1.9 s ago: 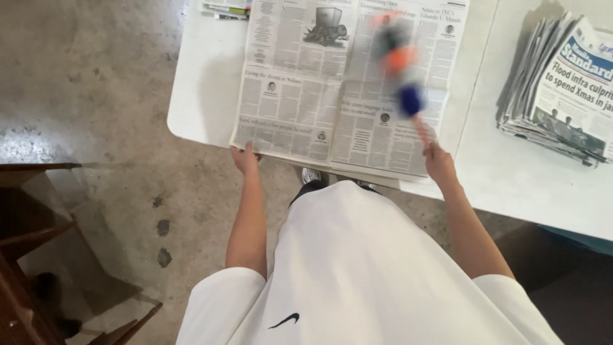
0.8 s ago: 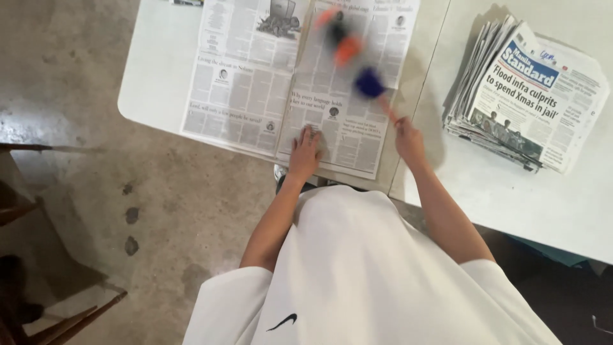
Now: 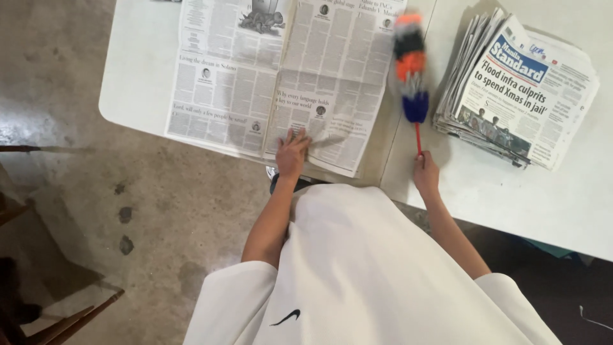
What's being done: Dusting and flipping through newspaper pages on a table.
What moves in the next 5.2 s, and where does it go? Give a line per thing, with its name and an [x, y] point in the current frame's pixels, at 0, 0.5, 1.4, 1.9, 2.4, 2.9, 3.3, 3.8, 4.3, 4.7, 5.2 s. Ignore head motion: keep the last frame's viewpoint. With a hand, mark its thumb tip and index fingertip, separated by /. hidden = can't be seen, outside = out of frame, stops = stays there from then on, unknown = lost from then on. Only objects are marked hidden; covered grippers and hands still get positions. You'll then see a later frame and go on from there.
multicolored feather duster: [413, 86] [400, 80] [271, 100] [274, 101] [288, 128] [296, 52] [274, 128] [333, 89] [375, 93] [343, 105] [423, 98]
open newspaper: [279, 70] [283, 78] [306, 83] [320, 88] [324, 92] [327, 91] [326, 91] [320, 91] [302, 78] [291, 79] [280, 70]
left hand: [307, 145]/[312, 139] [272, 138]/[273, 132] [206, 137]/[211, 129] [226, 137]/[221, 145] [215, 148]/[220, 154] [217, 148]/[220, 153] [218, 147]/[222, 152] [213, 147]/[217, 150] [222, 146]/[184, 141] [331, 161]/[337, 147] [332, 153]/[340, 146]
right hand: [422, 156]/[417, 156] [405, 158]/[400, 159] [324, 149]/[324, 147] [339, 145]/[334, 143] [361, 141]/[357, 137] [340, 106]/[341, 100] [339, 131]/[337, 126] [387, 141]/[384, 136] [406, 158]/[405, 156] [392, 157]/[392, 159] [423, 165]/[414, 170]

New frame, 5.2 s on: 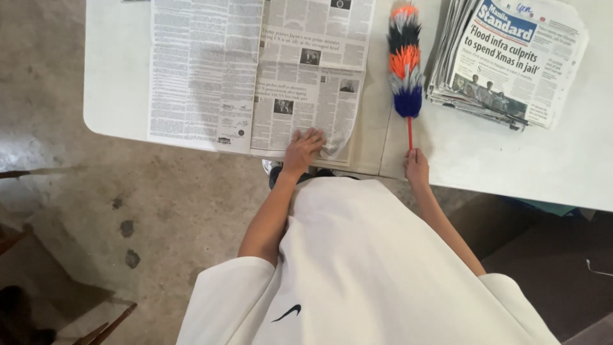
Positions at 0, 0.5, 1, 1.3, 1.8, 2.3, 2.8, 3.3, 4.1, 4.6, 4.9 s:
multicolored feather duster: [407, 81] [420, 58] [343, 82] [319, 78] [299, 80] [309, 57] [359, 53] [390, 65] [305, 91] [341, 127] [436, 73]
open newspaper: [259, 67] [272, 73] [286, 77] [302, 79] [316, 86] [323, 87] [315, 81] [302, 81] [280, 79] [270, 77] [274, 77]
left hand: [320, 147]/[327, 139] [243, 114]/[243, 107] [197, 146]/[202, 143] [191, 145]/[198, 143] [217, 153]/[212, 156] [219, 155]/[219, 157] [212, 155]/[214, 157] [203, 154]/[188, 152] [335, 157]/[338, 151] [327, 154]/[327, 151] [329, 148]/[329, 146]
right hand: [414, 151]/[406, 156] [403, 127]/[397, 136] [373, 142]/[371, 145] [356, 139]/[352, 144] [362, 124]/[359, 124] [360, 117]/[355, 116] [377, 121]/[371, 127] [403, 132]/[397, 133] [375, 122]/[373, 118] [411, 152]/[410, 148] [432, 146]/[425, 153]

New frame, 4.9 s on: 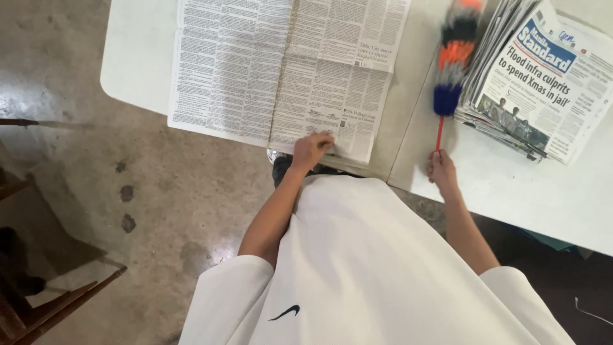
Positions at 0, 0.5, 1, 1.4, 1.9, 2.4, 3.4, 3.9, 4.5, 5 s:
multicolored feather duster: [451, 79] [421, 60] [408, 53] [425, 71] [349, 58] [371, 51] [307, 29] [272, 120] [413, 59] [413, 85]
open newspaper: [284, 65] [286, 64] [283, 61] [296, 65] [297, 75] [308, 77] [321, 72] [314, 68] [294, 68] [283, 60]
left hand: [333, 144]/[334, 142] [321, 129]/[320, 126] [320, 129]/[320, 124] [242, 98]/[242, 92] [214, 124]/[216, 122] [209, 111]/[219, 114] [220, 125]/[222, 129] [212, 122]/[215, 126] [208, 119]/[184, 120] [254, 130]/[250, 117]
right hand: [437, 152]/[429, 159] [403, 136]/[398, 145] [365, 126]/[384, 128] [377, 142]/[393, 143] [341, 143]/[357, 140] [354, 124]/[366, 125] [332, 101]/[332, 98] [343, 134]/[342, 132] [400, 126]/[392, 135] [405, 159]/[407, 157]

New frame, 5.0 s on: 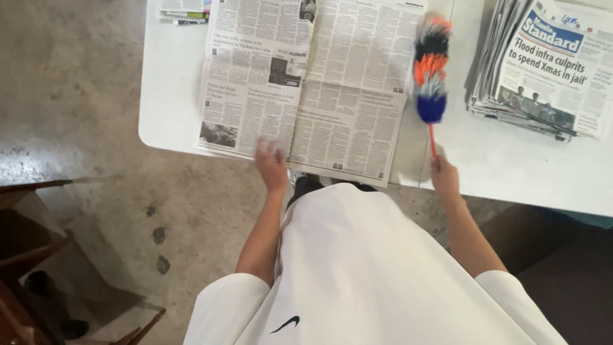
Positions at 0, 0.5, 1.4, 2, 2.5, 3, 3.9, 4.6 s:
multicolored feather duster: [432, 88] [449, 86] [447, 87] [369, 77] [382, 73] [306, 77] [325, 125] [203, 149]
open newspaper: [303, 81] [295, 81] [295, 82] [309, 86] [328, 87] [332, 87] [336, 88] [315, 88]
left hand: [281, 151]/[276, 139] [347, 168]/[350, 158] [322, 139]/[323, 134] [231, 152]/[235, 147] [228, 155]/[212, 156] [330, 129]/[334, 133] [281, 142]/[278, 147] [239, 179]/[245, 181]
right hand: [432, 163]/[434, 160] [436, 156]/[428, 161] [428, 156]/[421, 163] [379, 151]/[380, 151] [396, 141]/[398, 142] [327, 167]/[325, 160] [380, 160]/[380, 162] [365, 157]/[364, 160]

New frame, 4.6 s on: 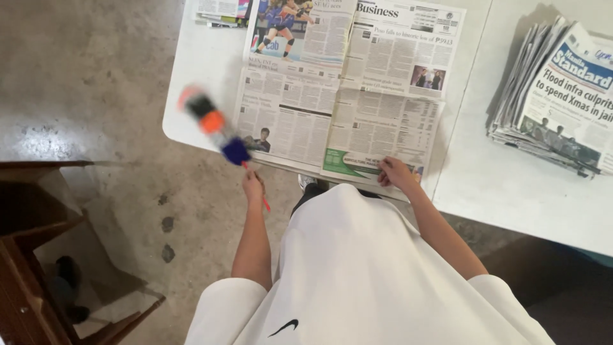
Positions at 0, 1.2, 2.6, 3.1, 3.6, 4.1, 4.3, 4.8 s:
multicolored feather duster: [222, 136] [361, 129] [455, 66] [455, 81] [418, 91] [402, 72] [342, 65] [302, 59]
open newspaper: [340, 88] [321, 80] [325, 81] [350, 82] [369, 90] [376, 88] [376, 88] [368, 86]
left hand: [253, 170]/[259, 172] [314, 138]/[316, 129] [306, 124]/[304, 114] [257, 138]/[269, 137] [272, 143]/[262, 148] [313, 130]/[320, 126] [352, 131]/[357, 134] [291, 115]/[299, 120]
right hand: [381, 163]/[379, 166] [424, 175]/[421, 180] [415, 150]/[408, 150] [434, 158]/[425, 156] [411, 162]/[404, 166] [376, 152]/[370, 157] [361, 154]/[354, 160] [404, 168]/[399, 171]

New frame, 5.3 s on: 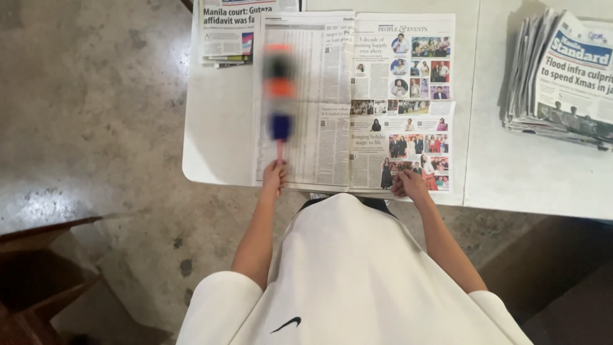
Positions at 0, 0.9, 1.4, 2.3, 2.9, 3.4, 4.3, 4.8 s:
multicolored feather duster: [280, 107] [304, 103] [421, 56] [408, 98] [438, 97] [437, 95] [384, 100] [396, 88]
open newspaper: [351, 101] [323, 100] [316, 97] [309, 88] [310, 89] [314, 87] [335, 108] [346, 108]
left hand: [285, 165]/[289, 162] [329, 152]/[335, 153] [320, 168]/[308, 149] [348, 171]/[347, 153] [355, 166]/[358, 160] [358, 164]/[354, 160] [271, 169]/[270, 162] [254, 159]/[239, 161]
right hand: [401, 173]/[395, 179] [340, 165]/[338, 165] [428, 125]/[419, 129] [443, 162]/[437, 170] [451, 165]/[442, 174] [445, 166]/[437, 175] [402, 165]/[400, 174] [406, 161]/[406, 152]

